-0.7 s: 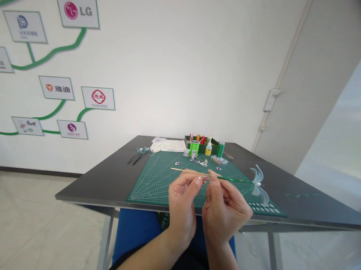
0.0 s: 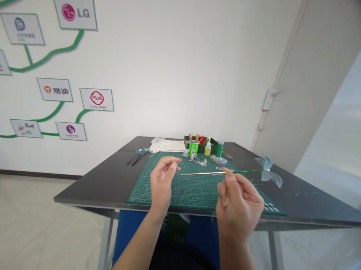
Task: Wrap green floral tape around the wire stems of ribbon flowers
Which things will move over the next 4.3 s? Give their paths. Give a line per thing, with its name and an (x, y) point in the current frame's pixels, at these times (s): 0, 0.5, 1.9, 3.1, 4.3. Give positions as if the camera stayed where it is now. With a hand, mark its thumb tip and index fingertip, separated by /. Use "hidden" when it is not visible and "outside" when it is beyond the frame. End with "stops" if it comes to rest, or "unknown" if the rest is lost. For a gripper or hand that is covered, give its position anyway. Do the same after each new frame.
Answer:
pale blue ribbon flower on a stem: (244, 172) (207, 171) (205, 167) (205, 166) (201, 166)
left hand: (177, 162)/(181, 162) (202, 180)/(196, 192) (199, 172)/(194, 184) (203, 175)/(196, 180) (200, 172)/(196, 182)
right hand: (224, 169)/(220, 172) (197, 179)/(193, 184) (201, 182)/(192, 177) (206, 181)/(196, 176) (205, 180)/(196, 177)

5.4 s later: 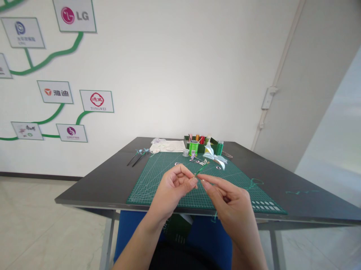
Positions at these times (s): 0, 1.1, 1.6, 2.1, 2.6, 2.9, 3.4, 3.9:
pale blue ribbon flower on a stem: (203, 167) (202, 166) (203, 167) (204, 169) (206, 169) (204, 169) (203, 170) (206, 180)
thin green floral tape strand: (215, 214) (216, 214) (216, 215) (215, 216) (215, 215) (216, 213) (246, 187) (235, 188)
left hand: (205, 182)/(191, 181) (198, 173)/(192, 183) (201, 177)/(191, 180) (201, 178)/(190, 180) (197, 173)/(195, 179) (197, 174)/(194, 179) (186, 173)/(192, 179) (191, 180)/(195, 185)
right hand: (203, 181)/(193, 179) (204, 182)/(194, 181) (204, 183)/(193, 180) (202, 185)/(192, 180) (204, 181)/(195, 179) (205, 182)/(194, 182) (203, 195)/(190, 192) (210, 212)/(193, 220)

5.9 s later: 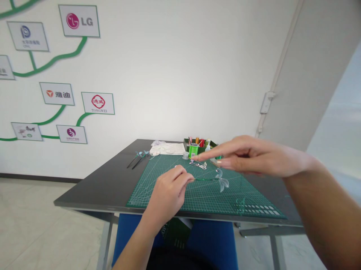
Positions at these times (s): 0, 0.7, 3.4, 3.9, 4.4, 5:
pale blue ribbon flower on a stem: (204, 179) (194, 170) (212, 190) (186, 165) (196, 171) (210, 184)
thin green floral tape strand: hidden (238, 206) (240, 205) (222, 219) (241, 220) (240, 207)
left hand: (189, 177)/(194, 183) (177, 170)/(183, 175) (194, 185)/(199, 191) (171, 167)/(177, 171) (181, 171)/(186, 176) (185, 180)/(195, 184)

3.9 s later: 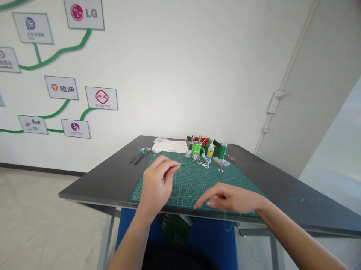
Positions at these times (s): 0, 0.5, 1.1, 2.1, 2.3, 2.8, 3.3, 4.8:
pale blue ribbon flower on a stem: (191, 163) (202, 169) (216, 184) (192, 159) (196, 161) (195, 166) (198, 169) (199, 172)
thin green floral tape strand: (227, 219) (254, 223) (248, 209) (237, 210) (239, 211) (238, 210) (225, 230) (238, 209)
left hand: (175, 165)/(181, 169) (186, 169)/(191, 174) (190, 178)/(201, 182) (186, 164)/(186, 166) (187, 166)/(188, 169) (182, 169)/(188, 172) (184, 170)/(189, 174) (185, 171)/(188, 179)
right hand: (204, 205)/(195, 211) (269, 216)/(237, 219) (208, 133)/(191, 130) (218, 174)/(211, 173) (224, 171)/(222, 167) (185, 187)/(181, 175) (198, 200)/(185, 196) (196, 177)/(191, 178)

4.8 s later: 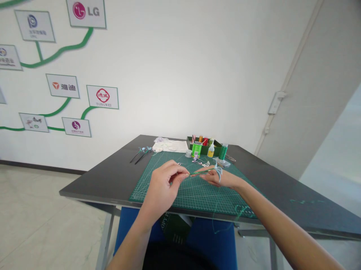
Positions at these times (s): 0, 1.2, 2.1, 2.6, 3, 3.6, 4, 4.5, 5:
pale blue ribbon flower on a stem: (200, 173) (209, 180) (195, 162) (195, 162) (194, 162) (200, 176) (210, 184) (198, 169) (196, 166)
thin green floral tape strand: (238, 210) (247, 210) (240, 210) (224, 207) (242, 209) (238, 212) (244, 211) (235, 206) (239, 205)
left hand: (186, 171)/(189, 179) (194, 178)/(199, 183) (185, 167)/(188, 170) (184, 168)/(187, 170) (181, 168)/(186, 170) (187, 174)/(193, 181) (193, 180)/(199, 186) (183, 170)/(188, 176) (185, 169)/(188, 172)
right hand: (197, 178)/(191, 178) (210, 143)/(192, 142) (205, 187)/(194, 187) (210, 165)/(207, 162) (187, 177)/(179, 175) (218, 177)/(202, 181) (202, 139)/(191, 135) (197, 174)/(190, 174) (216, 172)/(210, 170)

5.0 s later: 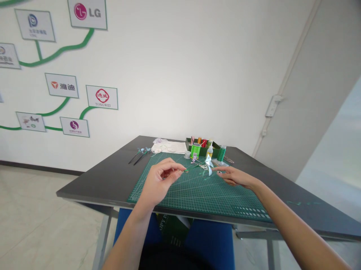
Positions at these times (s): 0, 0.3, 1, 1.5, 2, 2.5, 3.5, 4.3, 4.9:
pale blue ribbon flower on a stem: (195, 167) (191, 164) (194, 163) (194, 165) (195, 179) (210, 191) (199, 176) (213, 187) (196, 167)
thin green floral tape strand: (237, 206) (236, 195) (235, 193) (245, 205) (242, 207) (251, 204) (242, 210) (249, 205) (223, 187)
left hand: (184, 171)/(187, 173) (184, 169)/(183, 169) (181, 169)/(186, 171) (180, 170)/(187, 173) (186, 177)/(189, 183) (193, 183)/(196, 191) (184, 173)/(188, 180) (195, 181)/(198, 190) (188, 171)/(188, 173)
right hand: (215, 174)/(209, 171) (229, 166)/(227, 167) (240, 165)/(239, 166) (187, 187)/(179, 183) (217, 182)/(195, 180) (204, 155)/(193, 153) (218, 223)/(203, 222) (207, 175)/(193, 170) (214, 170)/(208, 172)

